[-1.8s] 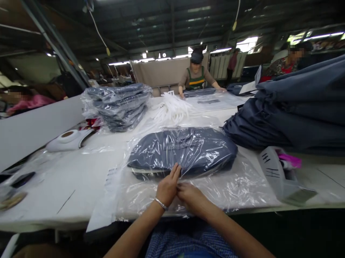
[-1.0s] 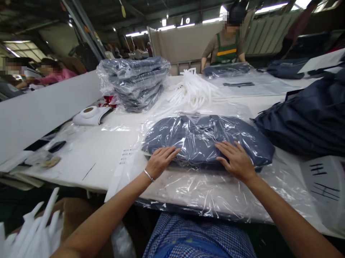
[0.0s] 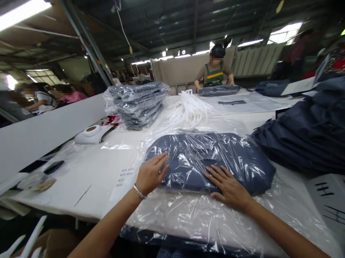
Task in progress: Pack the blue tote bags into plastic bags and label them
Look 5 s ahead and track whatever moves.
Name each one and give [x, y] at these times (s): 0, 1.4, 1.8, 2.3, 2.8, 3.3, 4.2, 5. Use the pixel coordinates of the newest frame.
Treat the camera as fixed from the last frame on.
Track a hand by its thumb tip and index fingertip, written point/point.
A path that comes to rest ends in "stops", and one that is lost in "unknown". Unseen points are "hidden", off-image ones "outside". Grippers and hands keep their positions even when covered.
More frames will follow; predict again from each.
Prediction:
blue tote bag in clear plastic bag: [208, 163] [195, 163] [197, 164] [194, 162] [205, 163] [208, 164] [207, 163] [196, 161]
left hand: [167, 170]/[170, 160] [168, 196]/[168, 183] [170, 199]/[169, 184] [165, 194]/[168, 186] [166, 214]/[171, 187] [147, 183]/[153, 180] [151, 166]/[151, 160] [152, 160]/[151, 162]
right hand: [211, 196]/[205, 176] [280, 257]/[269, 246] [271, 234]/[261, 223] [241, 168]/[243, 172] [234, 167]/[240, 173] [234, 166]/[239, 172] unknown

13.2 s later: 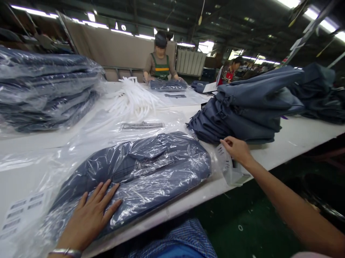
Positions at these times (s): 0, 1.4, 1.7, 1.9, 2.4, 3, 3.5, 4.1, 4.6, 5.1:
blue tote bag in clear plastic bag: [137, 174] [161, 166] [163, 165] [165, 167] [163, 168] [163, 168] [150, 167] [156, 161] [149, 146] [169, 160]
left hand: [110, 207]/[120, 196] [101, 199]/[103, 177] [93, 198]/[97, 176] [92, 199]/[95, 177] [93, 199]/[96, 178] [86, 195]/[100, 182] [125, 196]/[127, 181] [135, 187]/[146, 166] [107, 173]/[113, 164] [157, 198]/[162, 194]

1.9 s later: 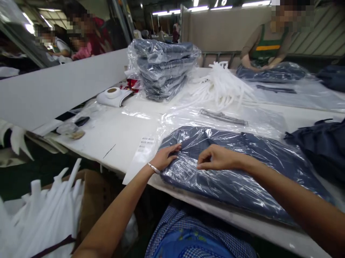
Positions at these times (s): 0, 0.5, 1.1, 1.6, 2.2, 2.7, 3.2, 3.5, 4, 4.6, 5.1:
blue tote bag in clear plastic bag: [234, 168] [232, 168] [231, 167] [218, 159] [229, 157] [237, 140] [242, 164] [227, 153] stops
left hand: [177, 157]/[182, 144] [177, 157]/[182, 144] [175, 153]/[183, 149] [198, 171]/[200, 159] [214, 171]/[230, 159] [227, 151]/[219, 144] [234, 195]/[233, 193] [161, 167]/[164, 163] [143, 158]/[140, 148] [145, 153]/[143, 144] [143, 152]/[143, 147]
right hand: [198, 168]/[201, 171] [185, 159]/[189, 153] [217, 200]/[210, 208] [241, 202]/[234, 198] [252, 181]/[254, 169] outside [241, 127]/[247, 120] [193, 151]/[190, 146] [148, 149]/[152, 146] [148, 151]/[146, 150] [148, 152]/[146, 151]

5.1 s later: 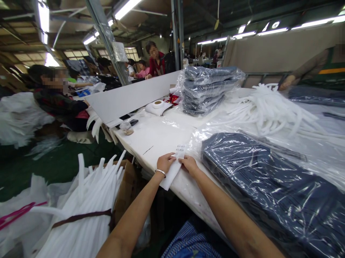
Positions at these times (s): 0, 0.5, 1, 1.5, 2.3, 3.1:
small barcode sticker: [174, 156] [168, 154] [168, 149] [250, 186] [291, 179] [279, 180]
left hand: [175, 158]/[175, 153] [172, 157]/[169, 150] [169, 151]/[164, 144] [243, 192]/[253, 181] [269, 165]/[276, 162] [275, 177]/[281, 181]
right hand: [178, 159]/[177, 158] [181, 160]/[178, 159] [188, 161]/[191, 153] [252, 192]/[248, 186] [297, 182]/[295, 184] [282, 180]/[281, 185]

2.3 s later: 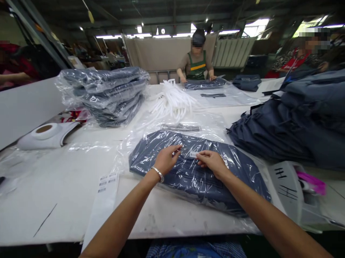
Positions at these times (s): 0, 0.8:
left hand: [179, 152]/[183, 147] [188, 156]/[192, 157]

